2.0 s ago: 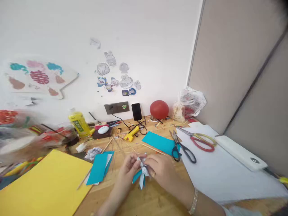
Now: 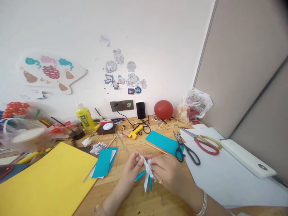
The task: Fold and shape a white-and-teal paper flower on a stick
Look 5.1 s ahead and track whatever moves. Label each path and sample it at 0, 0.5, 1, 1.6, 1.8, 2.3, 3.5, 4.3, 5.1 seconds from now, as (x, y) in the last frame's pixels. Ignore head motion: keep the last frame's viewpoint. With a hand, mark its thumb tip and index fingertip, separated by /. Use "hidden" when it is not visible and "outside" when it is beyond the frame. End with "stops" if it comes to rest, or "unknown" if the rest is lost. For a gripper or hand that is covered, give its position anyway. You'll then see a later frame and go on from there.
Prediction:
white-and-teal paper flower: (148, 172) (146, 165) (148, 164) (145, 161) (144, 162) (146, 165) (147, 170) (147, 169) (149, 174)
short wooden stick: (158, 179) (158, 170) (160, 160) (160, 157) (161, 166) (160, 169) (161, 165) (161, 166) (159, 169)
left hand: (146, 157)/(142, 159) (145, 159)/(144, 161) (144, 159)/(143, 159) (141, 156)/(135, 157) (139, 154)/(137, 154) (147, 158)/(147, 154) (149, 163)/(151, 165) (148, 163)/(151, 163) (142, 171)/(141, 150)
right hand: (152, 165)/(152, 172) (151, 165)/(151, 166) (154, 159)/(156, 163) (156, 157)/(155, 157) (152, 165)/(152, 162) (154, 163)/(151, 167) (153, 166)/(154, 168) (152, 168)/(153, 168) (150, 173)/(152, 175)

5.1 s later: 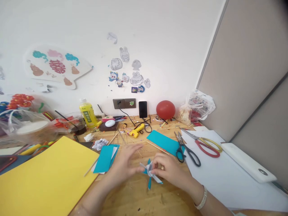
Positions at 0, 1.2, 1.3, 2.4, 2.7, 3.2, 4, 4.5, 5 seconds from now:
white-and-teal paper flower: (150, 172) (150, 171) (149, 170) (150, 172) (150, 171) (150, 170) (150, 168) (148, 163) (148, 161)
short wooden stick: (160, 168) (158, 171) (158, 170) (155, 168) (154, 168) (155, 167) (155, 168) (153, 165) (153, 165)
left hand: (143, 168)/(143, 148) (151, 178)/(153, 159) (150, 180)/(151, 158) (151, 173)/(152, 171) (150, 174)/(152, 168) (149, 168)/(151, 169) (149, 167)/(151, 172) (149, 163)/(150, 165) (147, 164)/(150, 160)
right hand: (151, 171)/(153, 173) (153, 178)/(153, 170) (153, 178)/(152, 169) (152, 169)/(152, 170) (152, 169)/(152, 170) (151, 168)/(151, 169) (151, 168)/(154, 171) (152, 165)/(148, 169) (153, 166)/(148, 164)

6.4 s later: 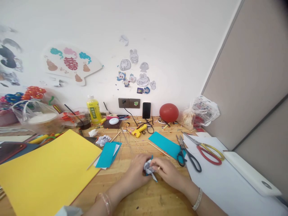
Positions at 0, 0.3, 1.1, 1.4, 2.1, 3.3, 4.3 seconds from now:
left hand: (151, 173)/(153, 160) (151, 181)/(151, 155) (152, 171)/(150, 163) (149, 169)/(148, 165) (146, 166)/(146, 162) (145, 167)/(145, 163) (148, 174)/(146, 151)
right hand: (153, 166)/(151, 168) (155, 167)/(155, 167) (153, 163)/(155, 171) (152, 166)/(155, 171) (154, 167)/(154, 171) (152, 168)/(151, 170) (153, 164)/(153, 166)

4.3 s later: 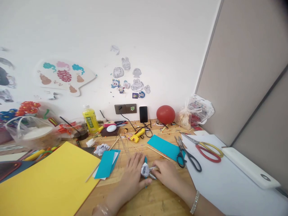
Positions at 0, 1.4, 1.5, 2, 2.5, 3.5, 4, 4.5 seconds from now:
white-and-teal paper flower: (146, 170) (144, 159) (143, 159) (149, 161) (151, 170) (145, 163) (152, 182) (151, 182)
short wooden stick: (154, 168) (162, 162) (158, 162) hidden hidden hidden hidden hidden
left hand: (149, 180)/(146, 156) (140, 164)/(141, 151) (140, 164)/(140, 152) (140, 158)/(145, 161) (154, 176)/(150, 157) (152, 166)/(148, 160) (152, 166)/(153, 165) (151, 166)/(151, 167)
right hand: (154, 169)/(153, 171) (162, 163)/(159, 161) (158, 165)/(156, 161) (157, 156)/(159, 164) (154, 157)/(154, 163) (154, 158)/(154, 157) (151, 163)/(151, 171) (151, 168)/(151, 166)

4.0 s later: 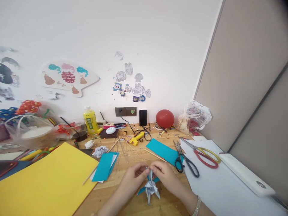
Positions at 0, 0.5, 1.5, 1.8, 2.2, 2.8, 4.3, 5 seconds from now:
white-and-teal paper flower: (150, 186) (149, 186) (149, 177) (149, 182) (149, 183) (149, 176) stops
left hand: (150, 169)/(151, 169) (149, 170)/(150, 171) (148, 171)/(150, 172) (148, 172)/(148, 174) (147, 169)/(146, 172) (145, 167)/(145, 162) (145, 172)/(148, 167) (148, 170)/(148, 171)
right hand: (150, 166)/(150, 175) (149, 171)/(149, 169) (152, 171)/(151, 171) (150, 174)/(152, 171) (151, 171)/(153, 168) (151, 169)/(151, 167) (152, 169)/(149, 167) (151, 169)/(148, 169)

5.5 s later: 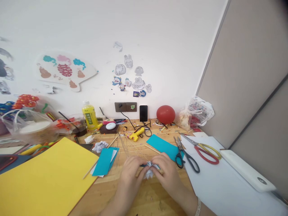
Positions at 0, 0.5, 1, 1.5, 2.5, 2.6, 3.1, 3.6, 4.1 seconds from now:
white-and-teal paper flower: (149, 170) (150, 172) (150, 179) (150, 186) (150, 189) (150, 189) (150, 189) (150, 191) (150, 192)
left hand: (148, 166)/(148, 167) (149, 166)/(148, 167) (149, 169)/(149, 172) (153, 177)/(147, 175) (149, 182)/(148, 178) (149, 182)/(147, 179) (150, 182)/(150, 180) (146, 183)/(146, 181) (146, 184)/(147, 181)
right hand: (151, 165)/(150, 168) (151, 167)/(151, 168) (151, 172)/(153, 170) (149, 181)/(150, 174) (149, 183)/(153, 177) (150, 182)/(153, 178) (152, 179)/(154, 178) (153, 182)/(155, 182) (153, 183)/(151, 184)

